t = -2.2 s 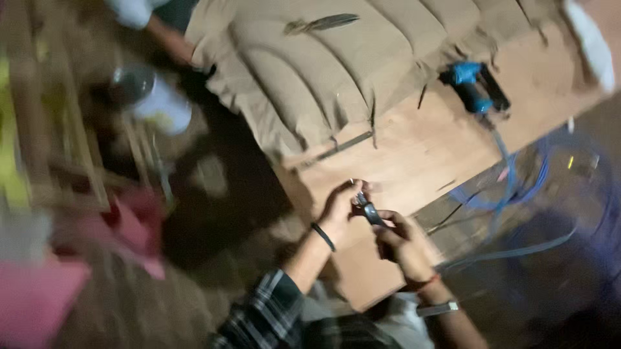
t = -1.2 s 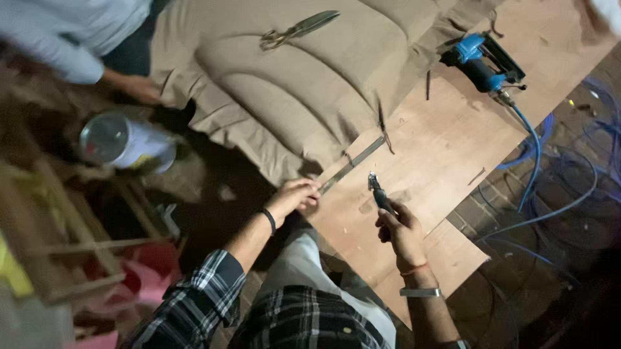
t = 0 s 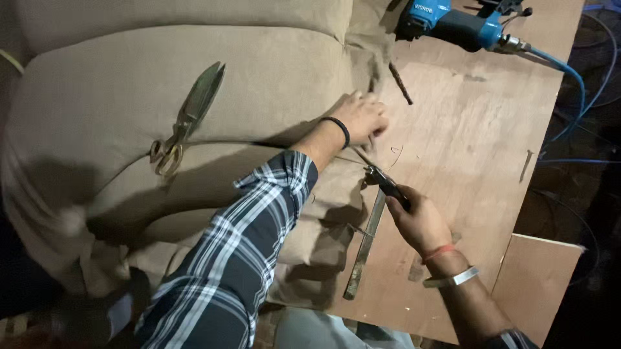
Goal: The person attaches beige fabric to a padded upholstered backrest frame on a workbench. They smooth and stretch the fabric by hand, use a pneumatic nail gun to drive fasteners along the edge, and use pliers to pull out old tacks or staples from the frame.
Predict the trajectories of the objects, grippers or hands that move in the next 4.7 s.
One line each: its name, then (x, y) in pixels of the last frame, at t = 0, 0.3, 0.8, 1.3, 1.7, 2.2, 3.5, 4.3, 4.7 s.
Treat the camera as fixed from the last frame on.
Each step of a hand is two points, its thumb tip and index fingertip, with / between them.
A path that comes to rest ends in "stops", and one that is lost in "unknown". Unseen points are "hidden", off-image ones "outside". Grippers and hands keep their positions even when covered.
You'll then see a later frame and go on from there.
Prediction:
black-handled staple remover pliers: (390, 188) (386, 186) (392, 187) (386, 185) (382, 186) (380, 191) (381, 181) (395, 172) (393, 175)
left hand: (373, 145)/(376, 134) (376, 131)/(375, 123) (348, 159)/(339, 110) (351, 157)/(341, 108) (352, 159)/(343, 111) (356, 164)/(346, 117) (349, 154)/(338, 110) (351, 147)/(339, 103) (350, 147)/(340, 103)
right hand: (389, 199)/(396, 190) (386, 199)/(394, 189) (390, 198)/(398, 186) (383, 196)/(392, 189) (377, 194)/(389, 195) (372, 201)/(385, 200) (380, 191)/(386, 185) (391, 181)/(388, 169) (396, 188)/(401, 174)

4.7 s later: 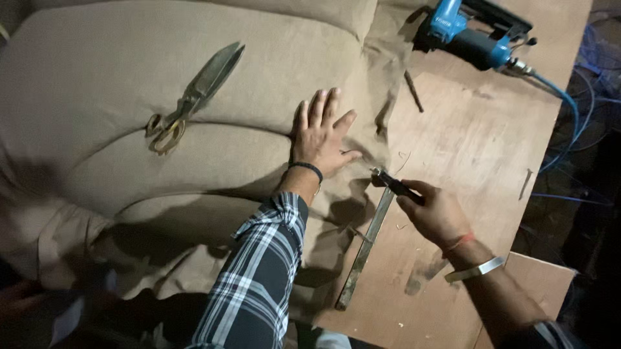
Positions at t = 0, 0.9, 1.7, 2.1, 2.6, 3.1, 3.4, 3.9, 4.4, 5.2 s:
left hand: (358, 155)/(353, 111) (357, 157)/(354, 111) (350, 150)/(350, 115) (347, 147)/(346, 113) (347, 145)/(345, 111) (346, 143)/(343, 108) (347, 144)/(345, 110) (349, 144)/(348, 109) (350, 148)/(347, 112) (345, 144)/(342, 109)
right hand: (401, 200)/(405, 187) (397, 184)/(396, 178) (402, 190)/(401, 181) (396, 196)/(396, 182) (392, 200)/(395, 185) (400, 197)/(398, 183) (406, 212)/(406, 193) (406, 191)/(403, 179) (408, 185)/(403, 178) (397, 195)/(399, 182)

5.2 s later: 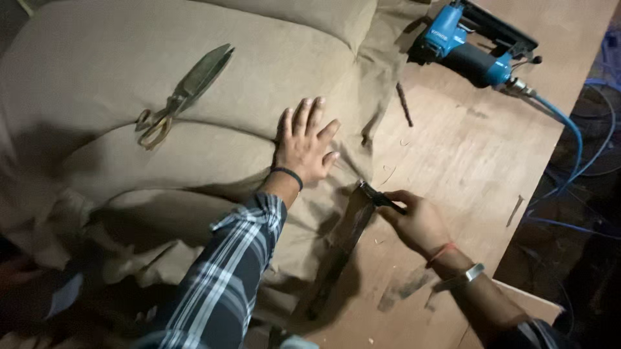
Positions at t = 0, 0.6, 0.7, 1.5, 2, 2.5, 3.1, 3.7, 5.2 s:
black-handled staple remover pliers: (381, 199) (382, 207) (384, 212) (413, 200) stops
beige upholstery fabric: (184, 121) (184, 121) (184, 121) (195, 124) (201, 113) (200, 111) (203, 110) (203, 112) (203, 121)
left hand: (336, 154)/(335, 119) (336, 151)/(338, 116) (336, 151)/(338, 115) (342, 158)/(343, 122) (344, 164)/(345, 127) (341, 166)/(343, 131) (342, 168)/(343, 132) (340, 166)/(342, 131) (328, 156)/(333, 130)
right hand: (383, 212)/(388, 198) (384, 220)/(387, 201) (383, 223)/(388, 202) (367, 206)/(373, 198) (364, 190)/(371, 191) (364, 189)/(370, 194) (360, 192)/(368, 194) (360, 198)/(369, 201) (357, 191)/(363, 191)

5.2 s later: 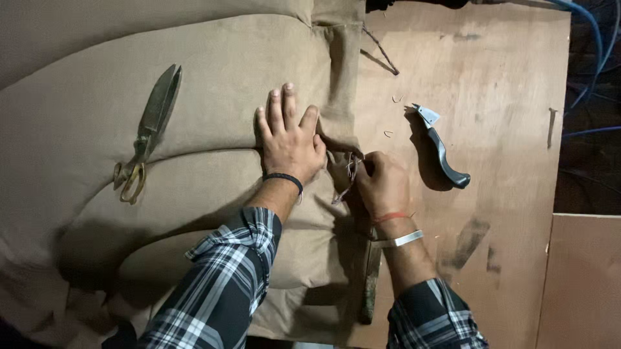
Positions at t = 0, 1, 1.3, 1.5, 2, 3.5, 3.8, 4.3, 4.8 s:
beige upholstery fabric: (175, 145) (165, 149) (161, 153) (162, 150) (168, 153) (184, 162) stops
left hand: (317, 137)/(312, 107) (316, 137)/(311, 107) (316, 137)/(311, 107) (314, 132)/(308, 102) (317, 131)/(310, 99) (294, 139)/(294, 133) (288, 139)/(289, 137) (310, 143)/(307, 131) (315, 149)/(314, 142)
right hand: (361, 164)/(367, 161) (354, 163)/(366, 160) (357, 162)/(367, 154) (359, 157)/(366, 156) (437, 150)/(444, 155) (358, 129)/(367, 118) (357, 126)/(370, 116) (355, 139)/(356, 141) (352, 141)/(350, 137)

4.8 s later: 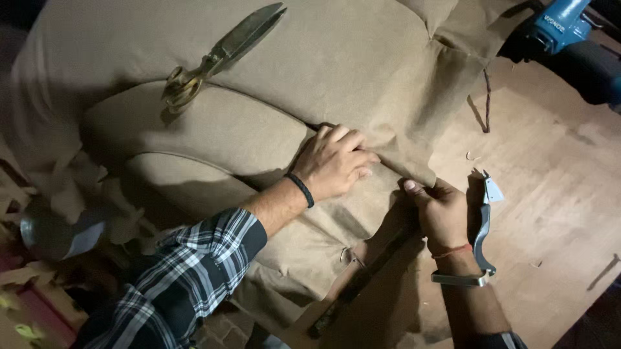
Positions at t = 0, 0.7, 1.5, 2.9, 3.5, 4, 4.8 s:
blue pneumatic nail gun: (578, 48) (578, 48) (578, 48) (578, 48) (560, 43) (401, 175) (418, 170)
beige upholstery fabric: (247, 111) (241, 114) (239, 107) (234, 90) stops
left hand: (369, 173)/(371, 166) (369, 167)/(367, 168) (365, 165)/(336, 101) (355, 156)/(330, 91) (354, 154)/(330, 90) (367, 141)/(334, 92) (359, 149)/(343, 93)
right hand: (407, 185)/(407, 179) (400, 174)/(401, 183) (379, 176)/(398, 171) (505, 108)/(518, 104) (545, 90)/(569, 62) (403, 201)/(414, 191) (429, 191)/(436, 187)

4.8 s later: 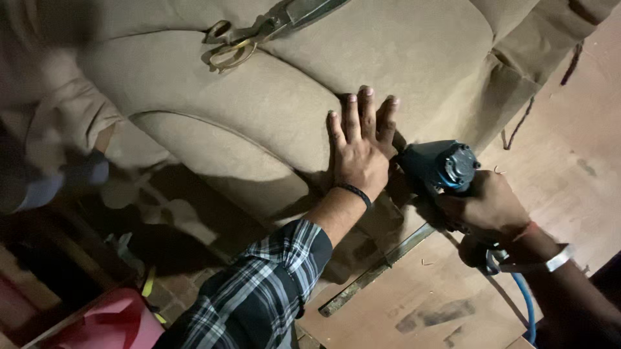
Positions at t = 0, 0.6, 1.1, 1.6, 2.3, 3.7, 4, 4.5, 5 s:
blue pneumatic nail gun: (448, 180) (433, 177) (591, 130) (588, 117) (510, 69) (458, 135) (448, 143) (517, 124) (518, 150)
left hand: (388, 148)/(392, 93) (393, 152)/(390, 94) (442, 81)/(439, 25) (432, 104)/(460, 66) (419, 137)/(424, 109) (424, 199)/(419, 157) (420, 203)/(414, 165) (385, 168)/(395, 160) (383, 153)/(389, 147)
right hand: (444, 197)/(448, 194) (421, 202)/(434, 193) (551, 146)/(595, 109) (563, 135)/(595, 105) (491, 80)/(515, 83) (459, 149)/(470, 147) (444, 163)/(461, 157) (493, 137)/(516, 111) (398, 163)/(399, 152)

